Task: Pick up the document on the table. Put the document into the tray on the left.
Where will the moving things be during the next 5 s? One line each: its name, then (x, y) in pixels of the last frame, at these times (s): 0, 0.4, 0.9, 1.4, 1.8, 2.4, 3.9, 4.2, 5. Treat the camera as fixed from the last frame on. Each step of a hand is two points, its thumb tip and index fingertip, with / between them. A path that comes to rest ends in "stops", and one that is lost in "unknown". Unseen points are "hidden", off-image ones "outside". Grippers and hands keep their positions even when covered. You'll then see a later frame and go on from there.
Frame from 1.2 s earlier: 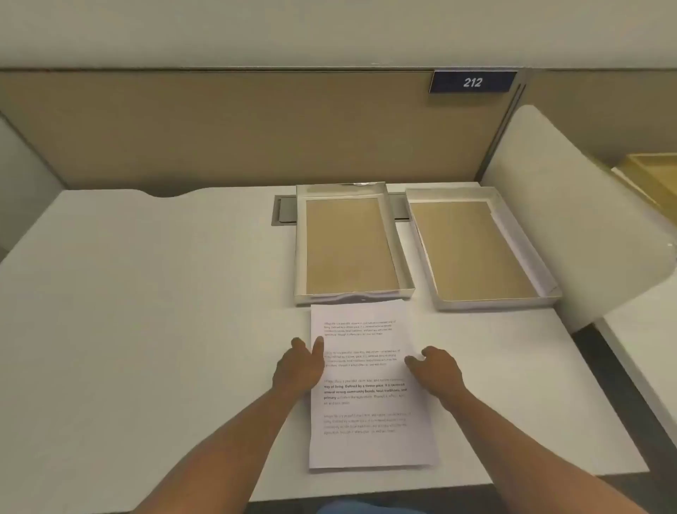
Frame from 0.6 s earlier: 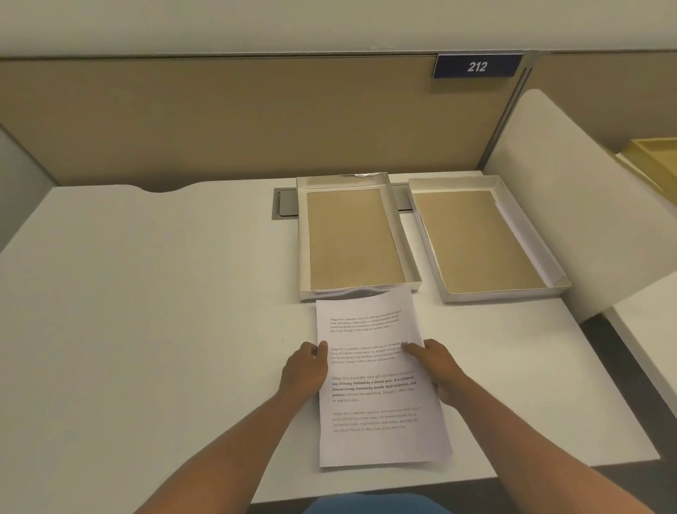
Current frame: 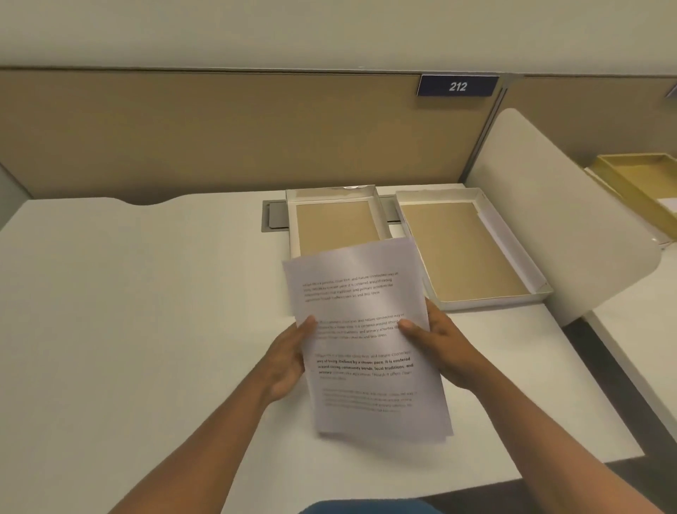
stack of printed white paper: (370, 341) (368, 317) (386, 318) (376, 255) (367, 190) (350, 206) (342, 203) (341, 204) (346, 198)
left hand: (317, 317)/(326, 312) (341, 314)/(341, 308) (349, 355)/(342, 358) (347, 320)/(337, 309) (342, 263)/(337, 257) (335, 263)/(324, 263) (305, 222)/(288, 207) (305, 219)/(301, 198) (306, 209)/(294, 206)
right hand: (398, 322)/(394, 297) (406, 306)/(406, 295) (402, 351)/(403, 342) (398, 301)/(398, 293) (381, 242)/(383, 245) (368, 250)/(379, 254) (363, 211)/(370, 211) (365, 212)/(367, 206) (402, 239)/(415, 233)

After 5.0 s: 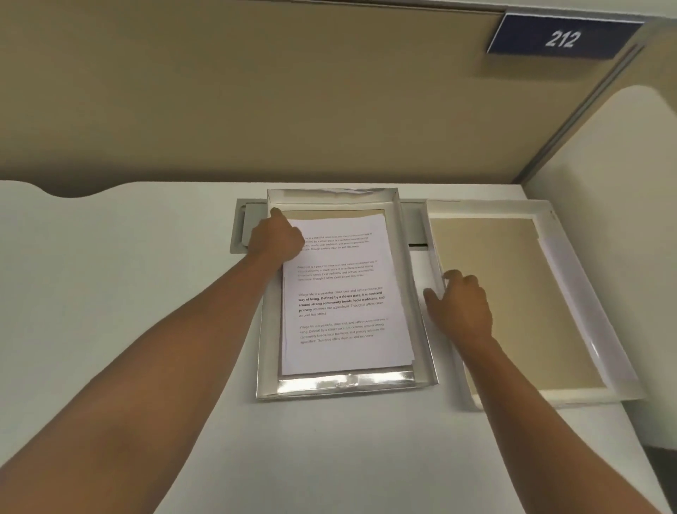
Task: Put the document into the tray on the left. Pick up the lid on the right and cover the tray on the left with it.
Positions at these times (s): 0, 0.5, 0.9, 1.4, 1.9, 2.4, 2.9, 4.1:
stack of printed white paper: (343, 290) (326, 406) (326, 406) (326, 406) hidden hidden hidden hidden
white box lid with floral patches: (520, 297) (518, 298) (499, 222) (430, 189) (386, 246) (343, 259) (342, 279) (344, 301)
left hand: (292, 229)/(276, 220) (296, 279)/(304, 264) (291, 306)/(305, 291) (318, 296)/(341, 306) (282, 313)/(299, 314) (260, 309)/(253, 302) (255, 344)/(260, 376) (272, 408)/(265, 370)
right hand: (428, 290)/(446, 278) (458, 363)/(454, 350) (527, 325)/(531, 306) (657, 274)/(627, 260) (509, 306)/(488, 291) (427, 311)/(425, 324) (427, 351)/(445, 379) (415, 396)/(414, 371)

